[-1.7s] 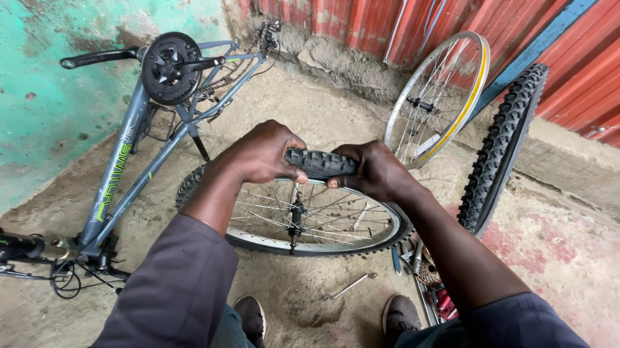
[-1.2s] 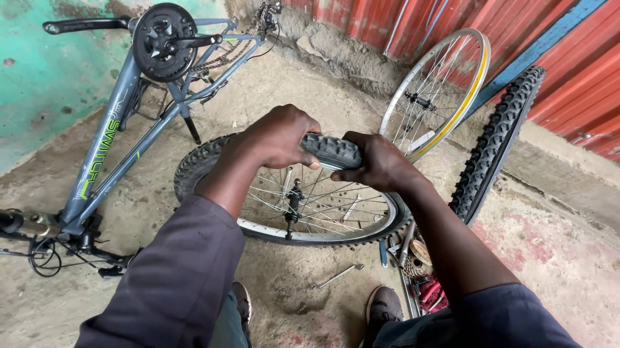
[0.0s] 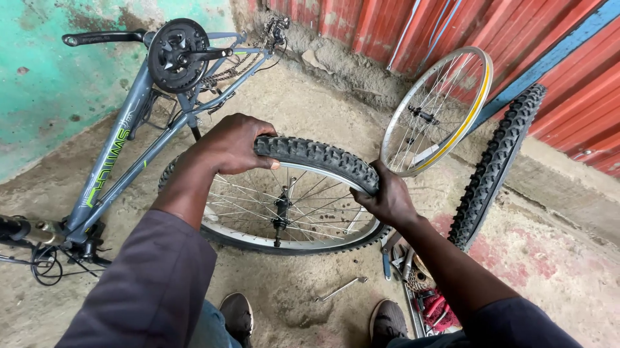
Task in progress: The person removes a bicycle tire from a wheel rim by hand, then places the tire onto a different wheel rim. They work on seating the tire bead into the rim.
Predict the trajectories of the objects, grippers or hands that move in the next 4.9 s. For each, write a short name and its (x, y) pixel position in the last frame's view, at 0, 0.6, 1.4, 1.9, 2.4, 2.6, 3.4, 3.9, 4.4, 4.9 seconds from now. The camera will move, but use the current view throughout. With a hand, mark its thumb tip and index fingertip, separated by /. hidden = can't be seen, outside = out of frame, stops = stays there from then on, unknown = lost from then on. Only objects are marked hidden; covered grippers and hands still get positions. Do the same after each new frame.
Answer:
bicycle wheel with black knobby tire: (279, 198) (287, 200) (300, 188) (278, 195) (279, 199) (285, 200) (305, 201) (310, 208) (324, 205) (291, 200)
left hand: (271, 167)/(271, 143) (296, 168)/(296, 147) (266, 143)/(251, 124) (300, 155)/(296, 129) (304, 156)/(304, 140) (314, 164)/(316, 127) (301, 155)/(293, 144) (318, 161)/(309, 154) (253, 192)/(250, 163) (279, 149)/(259, 126)
right hand: (350, 196)/(364, 170) (329, 181)/(340, 139) (366, 172)/(373, 152) (335, 173)/(339, 145) (331, 193)/(342, 161) (340, 185)/(350, 161) (347, 170)/(352, 146) (339, 187)/(344, 134) (363, 173)/(371, 148) (353, 178)/(356, 166)

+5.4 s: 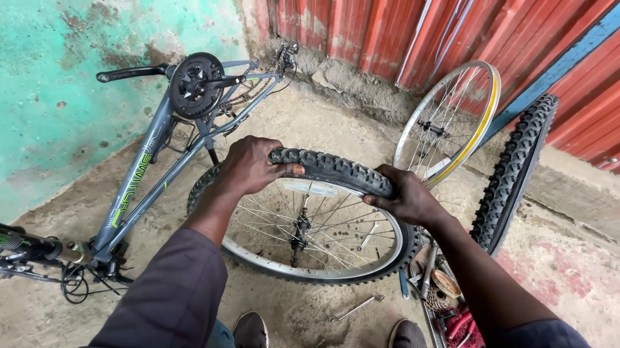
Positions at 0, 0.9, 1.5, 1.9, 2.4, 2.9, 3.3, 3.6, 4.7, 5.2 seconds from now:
bicycle wheel with black knobby tire: (304, 217) (315, 222) (328, 223) (338, 221) (345, 225) (348, 224) (348, 223) (323, 209) (342, 204) (317, 218)
left hand: (295, 163)/(277, 156) (335, 175)/(311, 167) (316, 178)/(297, 153) (339, 172)/(321, 167) (357, 174)/(332, 179) (343, 181)/(330, 163) (262, 219)/(257, 199) (272, 182)/(263, 165) (323, 162)/(308, 161) (309, 181)/(298, 158)
right hand: (366, 204)/(372, 183) (355, 189)/(365, 172) (366, 187)/(378, 167) (356, 170)/(370, 154) (379, 144)/(384, 165) (366, 167)/(378, 148) (367, 169)/(387, 148) (394, 155)/(411, 144) (362, 131)/(356, 143) (342, 136)/(319, 133)

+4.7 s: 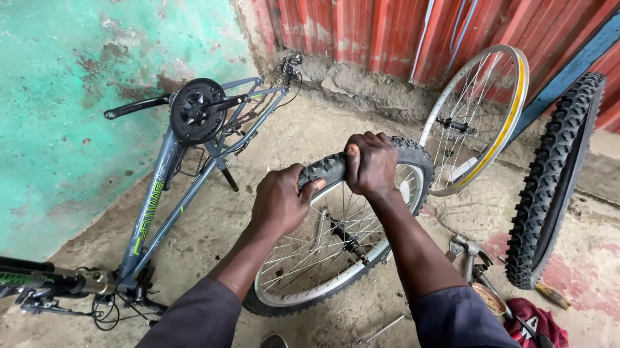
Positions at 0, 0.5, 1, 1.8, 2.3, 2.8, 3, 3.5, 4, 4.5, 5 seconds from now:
bicycle wheel with black knobby tire: (339, 227) (310, 246) (310, 245) (295, 242) (290, 247) (298, 226) (304, 230) (328, 214) (346, 221) (323, 265) (325, 269)
left hand: (314, 184)/(300, 183) (303, 204)/(291, 181) (312, 193)/(296, 191) (289, 194)/(273, 183) (284, 202)/(272, 194) (294, 205)/(287, 187) (290, 210)/(282, 186) (172, 162)/(179, 197) (265, 212)/(263, 179) (228, 157)/(260, 181) (329, 176)/(336, 181)
right hand: (352, 147)/(350, 158) (321, 160)/(300, 157) (360, 151)/(355, 170) (405, 188)/(414, 174) (374, 240)/(386, 240) (398, 209)/(400, 175) (397, 206)/(395, 178) (425, 200)/(427, 183) (430, 240)/(446, 216) (352, 261)/(365, 274) (399, 147)/(366, 177)

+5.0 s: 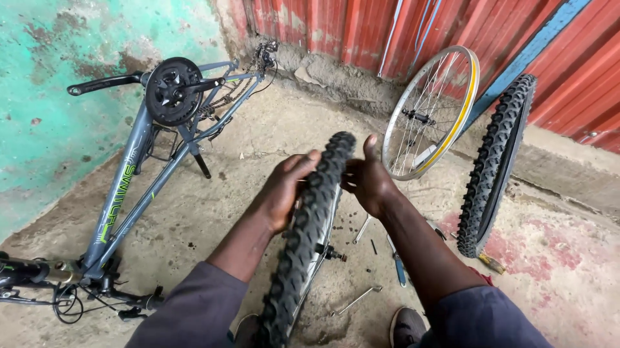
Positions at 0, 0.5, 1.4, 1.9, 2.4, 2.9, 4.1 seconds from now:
bicycle wheel with black knobby tire: (308, 242) (293, 222) (323, 200) (320, 200) (318, 202) (315, 208) (317, 208)
left hand: (313, 154)/(318, 160) (255, 113)/(266, 145) (301, 167)/(287, 153) (302, 158)/(286, 158) (315, 163)/(294, 157) (318, 159)/(297, 157) (311, 159)/(295, 154)
right hand: (377, 127)/(344, 158) (337, 180)/(303, 223) (314, 184)/(315, 171) (302, 180)/(309, 170) (314, 170)/(313, 172) (321, 165)/(321, 176) (318, 170)/(312, 176)

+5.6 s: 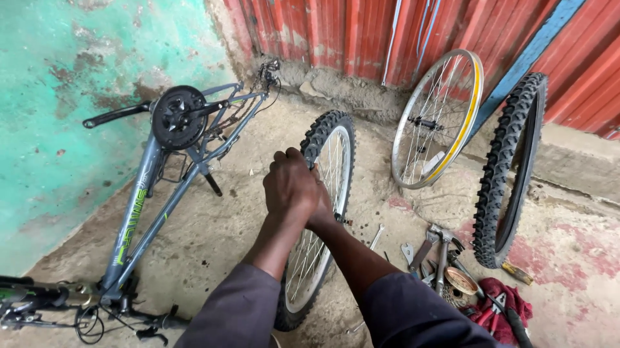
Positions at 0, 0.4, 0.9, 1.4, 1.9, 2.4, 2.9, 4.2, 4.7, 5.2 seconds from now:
bicycle wheel with black knobby tire: (314, 220) (303, 220) (289, 217) (302, 221) (302, 213) (302, 212) (322, 219) (325, 212) (320, 205) (273, 202)
left hand: (311, 169)/(294, 164) (294, 172)/(279, 168) (274, 159)/(263, 173) (301, 172)/(277, 165) (285, 163)/(272, 160) (292, 161)/(281, 132) (297, 159)/(327, 163) (358, 170)/(356, 175) (331, 167)/(336, 177) (273, 174)/(252, 174)
right hand: (296, 196)/(307, 186) (279, 209)/(287, 197) (280, 199)/(278, 197) (294, 191)/(296, 187) (285, 202)/(289, 199) (320, 172)/(328, 151) (318, 163)/(350, 162) (346, 145)/(356, 119) (326, 155)/(351, 141) (377, 250)/(382, 253)

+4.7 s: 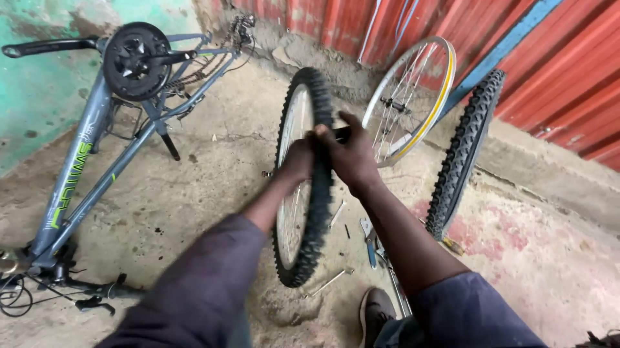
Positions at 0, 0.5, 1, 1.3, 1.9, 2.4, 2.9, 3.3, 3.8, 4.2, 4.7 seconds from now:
bicycle wheel with black knobby tire: (304, 178) (254, 172) (284, 165) (287, 174) (282, 170) (293, 170) (304, 167) stops
left hand: (319, 141)/(322, 151) (258, 142)/(233, 140) (266, 143)/(259, 137) (259, 144)/(240, 139) (259, 130)/(239, 129) (262, 119)/(255, 136) (279, 123)/(269, 137) stops
right hand: (319, 126)/(341, 116) (343, 228)/(347, 232) (341, 253)/(344, 254) (357, 256)/(356, 256) (317, 257)/(324, 258) (271, 160)/(274, 157) (277, 152)/(274, 148) (276, 153)/(271, 150) (278, 149)/(266, 154) (270, 154)/(267, 151) (278, 148)/(266, 153)

